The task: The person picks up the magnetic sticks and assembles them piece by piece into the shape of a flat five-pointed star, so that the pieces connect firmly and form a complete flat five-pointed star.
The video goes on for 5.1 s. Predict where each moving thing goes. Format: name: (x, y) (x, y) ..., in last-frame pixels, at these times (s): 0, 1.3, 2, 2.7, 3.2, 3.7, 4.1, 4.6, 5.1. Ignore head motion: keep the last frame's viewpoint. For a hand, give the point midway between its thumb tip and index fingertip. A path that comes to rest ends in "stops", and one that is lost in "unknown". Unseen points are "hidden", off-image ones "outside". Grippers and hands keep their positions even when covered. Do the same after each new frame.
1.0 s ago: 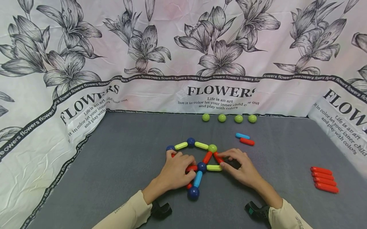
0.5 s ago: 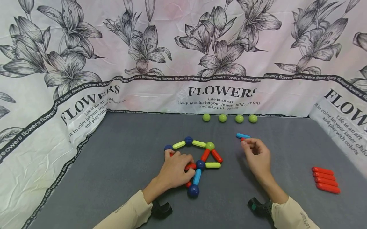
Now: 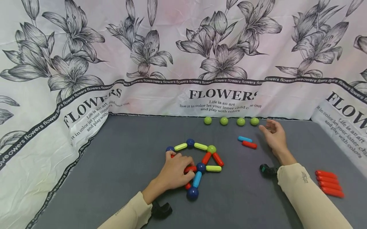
magnetic stick and ball assembly: (192, 162) (191, 161) (188, 161) (186, 161) (187, 161) (188, 161) (188, 162) (193, 156) (193, 155)
green magnetic ball: (255, 122) (268, 131) (266, 142) (230, 158) (219, 168) (220, 169) (220, 169) (218, 172) (215, 177)
left hand: (194, 169) (193, 168) (190, 168) (189, 168) (189, 168) (189, 168) (190, 168) (189, 157) (195, 162)
right hand: (266, 122) (267, 128) (264, 141) (231, 158) (220, 168) (214, 169) (214, 168) (219, 167) (219, 171)

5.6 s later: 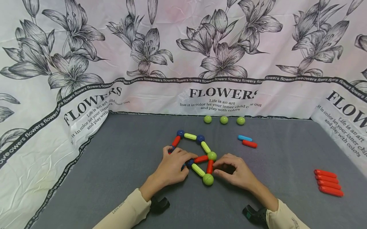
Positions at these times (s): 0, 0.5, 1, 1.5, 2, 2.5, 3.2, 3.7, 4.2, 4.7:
magnetic stick and ball assembly: (192, 153) (189, 155) (188, 159) stops
green magnetic ball: (208, 179) (201, 186) (196, 192) (193, 194) (189, 192) (185, 189) (184, 189) stops
red magnetic stick: (249, 144) (249, 144) (249, 144) (250, 144) (239, 147) (219, 162) (215, 168) (215, 169) (216, 172) (216, 173)
left hand: (195, 160) (193, 164) (197, 167) (197, 169) (196, 169) (194, 167) (194, 167) (195, 168) (195, 170) (202, 173)
right hand: (217, 169) (217, 164) (231, 152) (253, 144) (242, 147) (223, 161) (229, 153) (248, 142) (246, 136) (238, 140)

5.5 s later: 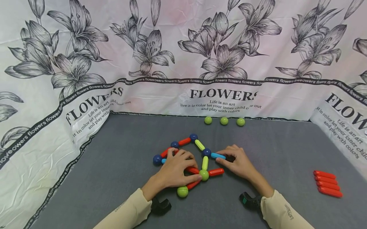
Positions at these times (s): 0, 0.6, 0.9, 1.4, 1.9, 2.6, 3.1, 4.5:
green magnetic ball: (182, 191) (170, 192) (168, 193) (167, 194) (167, 195) (167, 194) stops
red magnetic stick: (216, 172) (208, 180) (207, 181) (205, 182) (205, 182) (205, 182) (204, 181) (203, 179)
light blue magnetic stick: (218, 156) (213, 164) (213, 166) (210, 170) (208, 171) (209, 171) (208, 170) (206, 168)
green magnetic ball: (241, 122) (241, 122) (241, 122) (241, 122) (241, 122) (241, 122) (241, 122) (230, 140)
left hand: (202, 173) (197, 176) (206, 175) (205, 182) (204, 182) (204, 181) (204, 182) (202, 180)
right hand: (218, 157) (217, 160) (216, 162) (213, 167) (212, 168) (214, 164) (234, 141) (231, 139)

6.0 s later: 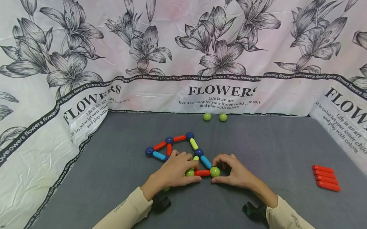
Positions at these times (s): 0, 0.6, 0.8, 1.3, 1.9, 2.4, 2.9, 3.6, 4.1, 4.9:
magnetic stick and ball assembly: (181, 158) (188, 153) (191, 154) (191, 154) (191, 154) (191, 154) (191, 155) (190, 155) (188, 154) (186, 153)
green magnetic ball: (166, 189) (161, 164) (161, 157) (160, 157) (160, 157) (160, 157) (160, 158) (160, 158) (157, 156) (155, 157)
red magnetic stick: (202, 173) (198, 174) (191, 177) (191, 180) (191, 180) (191, 180) (191, 180) (191, 180) (188, 180) (187, 180)
light blue magnetic stick: (206, 162) (208, 167) (203, 173) (201, 175) (201, 175) (202, 175) (201, 175) (201, 175) (197, 173) (196, 173)
green magnetic ball: (215, 172) (211, 180) (200, 187) (198, 189) (198, 189) (198, 188) (198, 189) (197, 188) (193, 187) (192, 187)
red magnetic stick: (328, 186) (328, 186) (328, 186) (328, 186) (328, 186) (328, 186) (319, 181) (242, 155) (236, 151) (218, 165)
red magnetic stick: (326, 180) (326, 180) (326, 180) (326, 180) (326, 180) (326, 180) (318, 175) (243, 150) (236, 147) (236, 149)
red magnetic stick: (324, 174) (324, 174) (324, 174) (324, 174) (324, 174) (324, 174) (317, 170) (241, 146) (235, 143) (234, 143)
red magnetic stick: (323, 169) (323, 169) (323, 169) (323, 169) (323, 169) (323, 169) (314, 165) (238, 142) (232, 138) (232, 139)
left hand: (202, 175) (199, 167) (197, 164) (200, 165) (199, 164) (199, 164) (199, 164) (199, 164) (195, 163) (195, 163)
right hand: (215, 173) (219, 169) (219, 168) (218, 168) (228, 164) (303, 166) (313, 170) (240, 148) (235, 145) (218, 165)

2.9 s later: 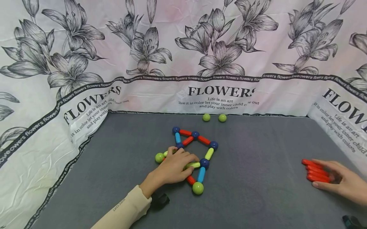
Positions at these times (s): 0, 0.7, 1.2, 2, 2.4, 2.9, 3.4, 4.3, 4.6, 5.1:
red magnetic stick: (318, 179) (242, 154) (235, 151) (218, 164) (212, 164) (211, 165) (214, 167) (213, 168) (213, 168) (211, 166)
red magnetic stick: (317, 174) (242, 150) (235, 147) (236, 149) (236, 149) (236, 149) (223, 155) (218, 156) stops
red magnetic stick: (315, 169) (241, 146) (235, 143) stops
red magnetic stick: (313, 164) (238, 142) (232, 138) stops
right hand: (312, 170) (239, 148) (235, 145) (218, 165) (211, 165) (234, 149) (222, 155) (235, 140) (238, 128) (226, 117)

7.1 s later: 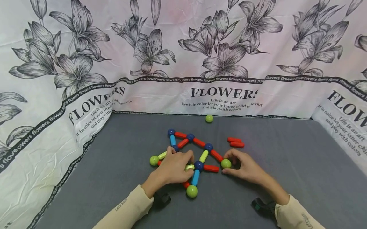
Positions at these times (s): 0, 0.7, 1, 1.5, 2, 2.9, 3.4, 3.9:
green magnetic ball: (154, 161) (150, 160) (150, 159) (153, 156) (169, 133) stops
red magnetic stick: (186, 184) (180, 187) (178, 188) (173, 190) (162, 158) stops
light blue magnetic stick: (196, 177) (193, 175) (192, 175) (186, 183) (178, 178) (163, 167) stops
green magnetic ball: (192, 191) (185, 194) (184, 195) (177, 198) (169, 187) (155, 169) stops
green magnetic ball: (226, 164) (220, 170) (219, 171) (219, 182) (195, 190) (190, 191) stops
red magnetic stick: (211, 169) (208, 170) (206, 171) (205, 179) (189, 178) hidden hidden hidden
red magnetic stick: (217, 156) (212, 160) (212, 161) (213, 169) (202, 177) (197, 179) stops
red magnetic stick: (237, 144) (237, 144) (237, 144) (237, 144) (236, 144) (217, 168) stops
red magnetic stick: (235, 140) (235, 140) (235, 140) (235, 140) (235, 140) (235, 140) (234, 140) (216, 153)
left hand: (196, 165) (207, 170) (205, 164) (200, 175) (189, 169) (202, 168) stops
right hand: (225, 165) (217, 171) (219, 170) (225, 158) (239, 146) (218, 165) (236, 140) (218, 154)

